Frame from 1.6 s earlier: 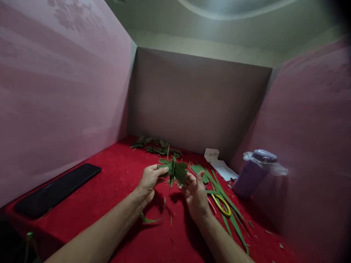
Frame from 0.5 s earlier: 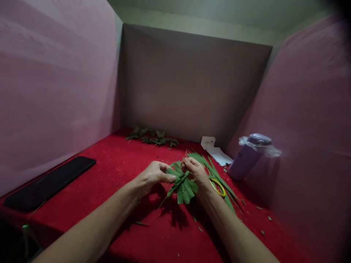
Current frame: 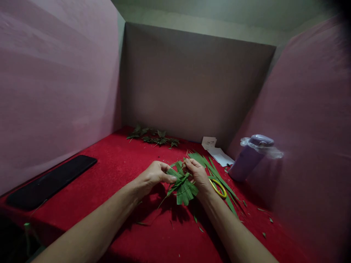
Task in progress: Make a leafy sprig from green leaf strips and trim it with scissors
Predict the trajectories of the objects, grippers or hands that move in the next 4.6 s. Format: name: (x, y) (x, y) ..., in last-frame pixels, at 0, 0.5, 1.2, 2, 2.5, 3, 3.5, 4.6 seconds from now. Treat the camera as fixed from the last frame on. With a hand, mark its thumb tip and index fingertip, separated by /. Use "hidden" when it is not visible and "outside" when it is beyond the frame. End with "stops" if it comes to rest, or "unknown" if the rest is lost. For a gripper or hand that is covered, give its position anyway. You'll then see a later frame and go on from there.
woven green leaf sprig: (182, 182) (180, 183) (179, 183) (179, 182) (181, 178) (175, 163) (176, 163) (172, 159)
left hand: (178, 180)/(176, 179) (179, 175)/(173, 179) (181, 173)/(173, 178) (179, 176)/(175, 178) (177, 182)/(178, 177) (172, 168)/(170, 162) (174, 172)/(171, 164) (169, 157)/(169, 159)
right hand: (186, 159)/(187, 166) (183, 161)/(184, 167) (185, 159)/(182, 165) (182, 161)/(183, 168) (187, 159)/(188, 166) (189, 156)/(180, 161) (178, 163)/(176, 162) (173, 166)/(175, 171)

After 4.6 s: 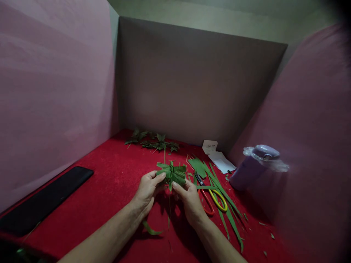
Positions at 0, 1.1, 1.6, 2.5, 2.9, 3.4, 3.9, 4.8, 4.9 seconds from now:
woven green leaf sprig: (172, 175) (167, 175) (170, 179) (174, 184) stops
left hand: (168, 173)/(168, 174) (170, 179)/(166, 173) (170, 178)/(170, 176) (176, 190)/(170, 182) (175, 191)/(171, 182) (173, 192)/(170, 183) (175, 187)/(173, 180) (174, 180)/(173, 180) (172, 179)/(171, 180)
right hand: (173, 182)/(175, 187) (172, 182)/(172, 189) (186, 173)/(181, 183) (182, 178)/(184, 180) (181, 178)/(184, 180) (180, 178)/(182, 181) (181, 178)/(183, 181) stops

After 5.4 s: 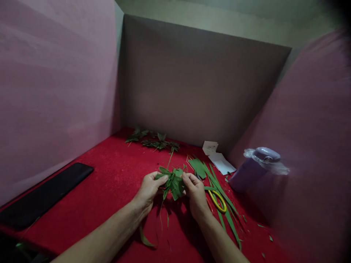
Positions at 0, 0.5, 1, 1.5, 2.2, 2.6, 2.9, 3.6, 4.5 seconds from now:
woven green leaf sprig: (172, 181) (174, 182) (175, 183) (173, 182) (178, 176) (187, 172) (188, 172) (174, 177) (168, 172)
red and yellow scissors: (214, 199) (214, 199) (214, 199) (214, 199) (214, 199) (214, 199) (214, 199) (214, 199) (204, 193)
left hand: (171, 177)/(169, 178) (167, 168)/(170, 175) (175, 184)/(171, 179) (172, 183)/(172, 176) (168, 171)/(165, 169) (172, 173)/(172, 178) (189, 201)/(186, 206) (173, 175)/(174, 180) (168, 170)/(168, 170)
right hand: (183, 174)/(183, 181) (184, 175)/(185, 180) (185, 175)/(185, 180) (187, 173)/(182, 179) (181, 176)/(183, 180) (191, 172)/(192, 175) (192, 173)/(196, 173) (175, 181)/(175, 181) (210, 205)/(208, 198)

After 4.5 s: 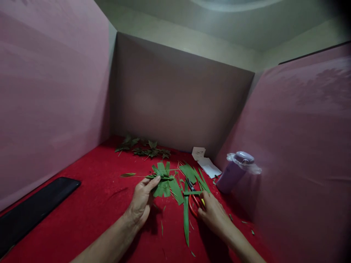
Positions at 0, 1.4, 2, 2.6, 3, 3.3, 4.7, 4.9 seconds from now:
woven green leaf sprig: (162, 180) (170, 186) (170, 186) (170, 187) (170, 187) (169, 185) (176, 201) (175, 202)
red and yellow scissors: (196, 197) (192, 203) (191, 201) (190, 201) (191, 202) (196, 202) (202, 200) (201, 208)
left hand: (163, 178)/(162, 178) (165, 185)/(167, 183) (166, 185)/(168, 182) (166, 187)/(170, 184) (166, 186)/(169, 183) (166, 182)/(169, 183) (176, 198)/(175, 193) (176, 198)/(174, 193)
right hand: (202, 209)/(200, 203) (186, 201)/(186, 203) (191, 201)/(186, 207) (188, 202)/(185, 204) (190, 201)/(187, 205) (193, 199)/(199, 187) (191, 188)/(191, 187) (185, 196)/(190, 188)

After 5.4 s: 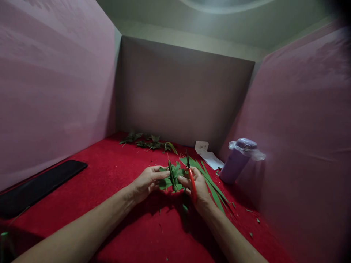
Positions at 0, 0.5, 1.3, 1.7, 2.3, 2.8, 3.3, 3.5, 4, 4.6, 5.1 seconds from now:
woven green leaf sprig: (172, 178) (170, 178) (155, 147) (150, 153) (150, 154) (152, 158) stops
red and yellow scissors: (191, 178) (189, 180) (185, 180) (182, 191) stops
left hand: (171, 172)/(173, 173) (173, 177)/(171, 176) (157, 147)/(156, 145) (151, 154)/(152, 153) (149, 154)/(151, 153) (152, 158)/(153, 157) stops
right hand: (178, 176)/(185, 171) (176, 178)/(183, 173) (178, 175)/(175, 176) (172, 190)/(173, 190) (170, 192)/(173, 194) (170, 191)/(173, 195) (170, 191)/(175, 196) (170, 191)/(174, 195) (170, 192)/(171, 194) (170, 191)/(170, 189) (169, 191)/(170, 191)

